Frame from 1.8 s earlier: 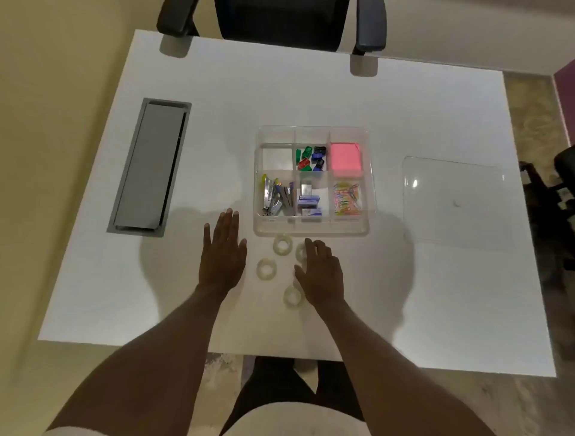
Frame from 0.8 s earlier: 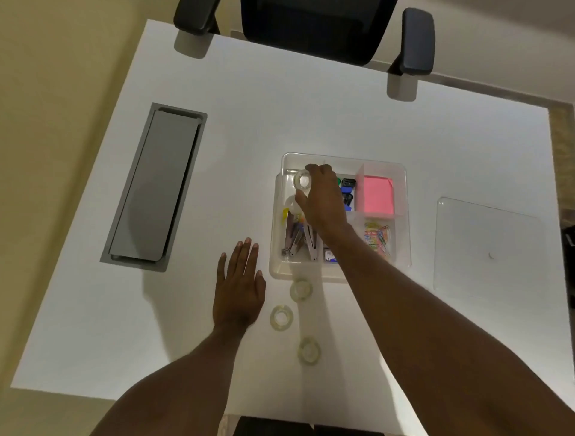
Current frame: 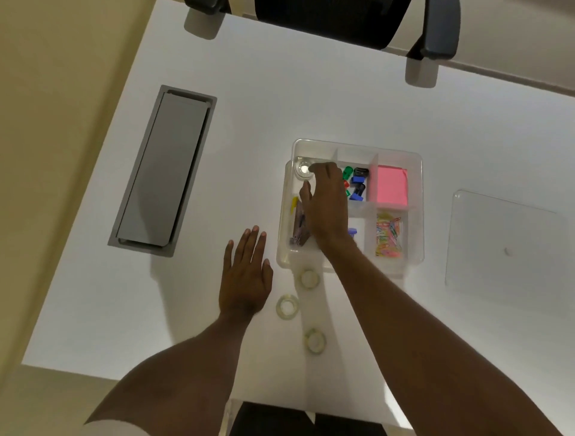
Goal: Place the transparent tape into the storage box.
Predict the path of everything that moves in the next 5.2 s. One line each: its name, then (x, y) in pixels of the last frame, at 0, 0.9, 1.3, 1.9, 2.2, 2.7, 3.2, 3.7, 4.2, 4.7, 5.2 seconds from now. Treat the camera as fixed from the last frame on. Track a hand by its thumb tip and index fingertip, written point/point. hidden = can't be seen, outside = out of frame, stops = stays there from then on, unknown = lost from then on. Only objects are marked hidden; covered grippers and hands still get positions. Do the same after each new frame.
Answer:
transparent tape roll: (309, 279) (308, 281) (318, 260) (313, 172) (312, 170) (318, 172) stops
transparent tape roll: (287, 307) (287, 307) (287, 307) (287, 307) (287, 307) (287, 307) (289, 300) (287, 287) (317, 173) (302, 174) (304, 184)
right hand: (307, 183)/(310, 170) (300, 290)/(318, 273) (307, 266)/(326, 240) (322, 176)/(323, 164) (330, 175)/(323, 167) (308, 217)/(311, 210) (280, 317)/(297, 285) (277, 297)/(293, 270) (310, 182)/(324, 163) (295, 180)/(313, 158) (300, 202)/(308, 194)

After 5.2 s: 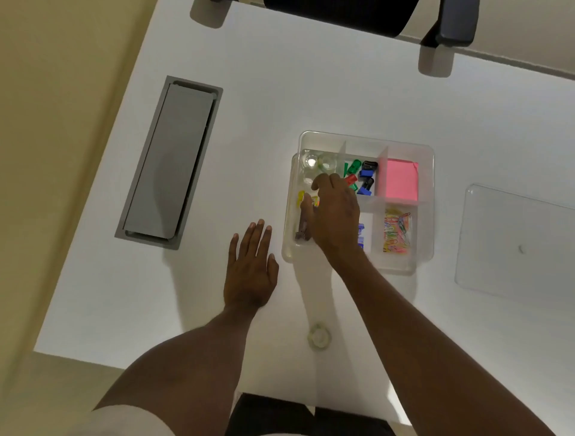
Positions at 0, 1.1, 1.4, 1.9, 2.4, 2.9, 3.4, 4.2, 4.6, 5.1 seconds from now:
transparent tape roll: (319, 337) (325, 299) (340, 218) (326, 164) (321, 163) (319, 163) (313, 166) (313, 173) (319, 174) (322, 178)
right hand: (307, 196)/(315, 188) (314, 310)/(331, 283) (329, 231)/(345, 210) (338, 170)/(337, 154) (333, 171)/(331, 152) (333, 172)/(331, 154) (318, 175)/(317, 166) (323, 181)/(307, 169) (326, 178)/(309, 169) (333, 164)/(321, 156)

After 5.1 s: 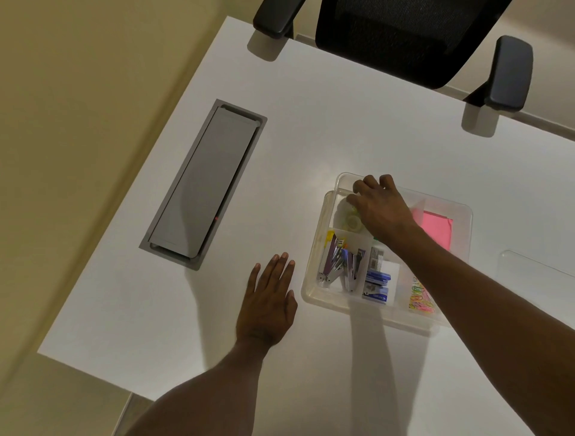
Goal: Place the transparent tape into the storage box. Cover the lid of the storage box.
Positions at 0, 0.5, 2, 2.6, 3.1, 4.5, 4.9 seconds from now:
left hand: (293, 290)/(289, 262) (292, 290)/(289, 262) (292, 290)/(289, 262) (292, 290)/(289, 261) (290, 291)/(289, 262) (360, 374)/(352, 334) (471, 385)/(454, 347)
right hand: (367, 208)/(356, 198) (347, 227)/(336, 217) (362, 228)/(342, 218) (359, 213)/(350, 203) (393, 268)/(393, 245) (456, 407)/(455, 392) (550, 419)/(543, 405)

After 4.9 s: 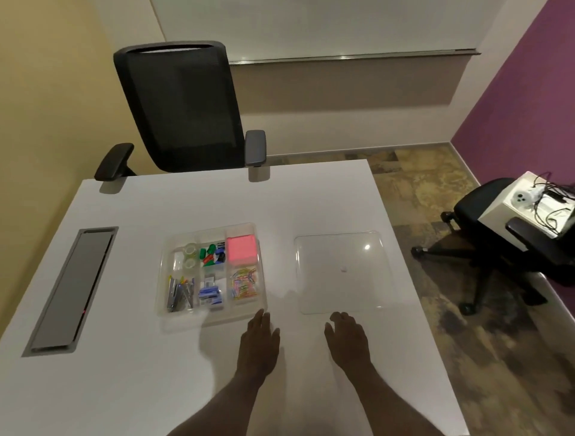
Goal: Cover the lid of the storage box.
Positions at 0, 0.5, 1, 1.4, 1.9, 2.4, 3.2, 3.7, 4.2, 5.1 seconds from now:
clear plastic box lid: (343, 271) (343, 271) (342, 272) (344, 277) (342, 273) (283, 243) (202, 239) (213, 262) (213, 270) (218, 267)
left hand: (275, 327)/(266, 310) (313, 286)/(301, 276) (315, 271)/(295, 265) (310, 269)/(309, 279) (290, 261)/(288, 257) (217, 244)/(223, 241) (120, 250)/(127, 242) (146, 279)/(148, 276) (151, 281)/(147, 288) (158, 272)/(158, 273)
right hand: (328, 322)/(330, 318) (383, 271)/(385, 278) (380, 263)/(391, 262) (386, 261)/(393, 261) (399, 256)/(390, 253) (348, 239)/(339, 239) (249, 231)/(253, 230) (253, 256)/(258, 250) (251, 261)/(255, 257) (256, 256)/(260, 254)

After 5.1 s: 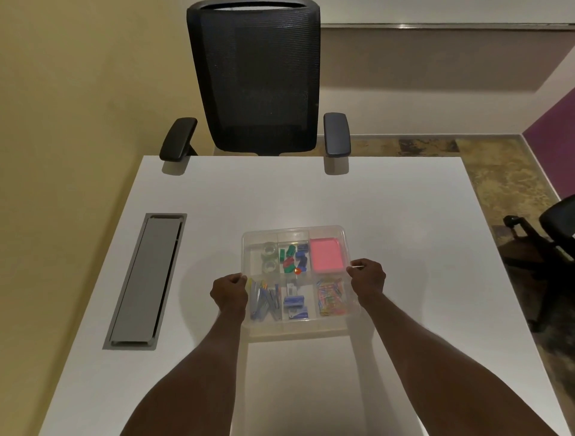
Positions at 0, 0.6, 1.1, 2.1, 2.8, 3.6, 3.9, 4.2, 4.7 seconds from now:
clear plastic box lid: (297, 272) (300, 276) (314, 298) (316, 298) (316, 297) (313, 298) stops
left hand: (244, 278)/(241, 277) (248, 281)/(246, 281) (259, 302)/(254, 300) (337, 319)/(319, 264) (317, 295)/(307, 257) (289, 293)/(274, 266) (285, 332)/(271, 304) (289, 342)/(271, 313) (290, 343)/(272, 313)
right hand: (350, 270)/(353, 266) (355, 278)/(356, 278) (371, 300)/(372, 302) (341, 294)/(356, 248) (322, 312)/(343, 275) (324, 311)/(339, 272) (336, 319)/(348, 289) (341, 353)/(356, 321) (337, 359)/(354, 324)

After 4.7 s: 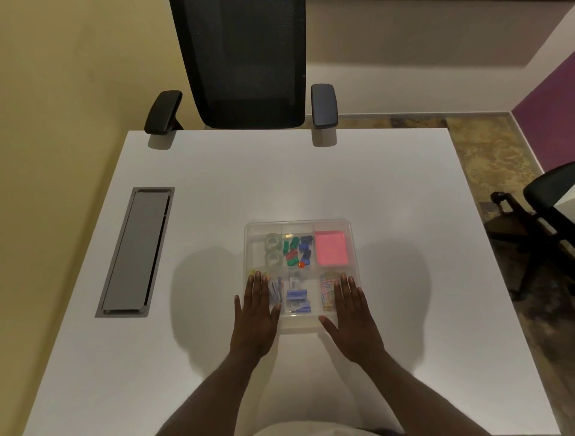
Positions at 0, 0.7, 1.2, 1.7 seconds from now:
clear plastic box lid: (301, 265) (301, 268) (299, 254) (295, 224)
left hand: (278, 303)/(260, 277) (301, 316)/(296, 283) (297, 296)/(294, 265) (294, 262)/(288, 233)
right hand: (323, 317)/(340, 285) (303, 320)/(306, 288) (302, 298)/(302, 269) (297, 267)/(297, 236)

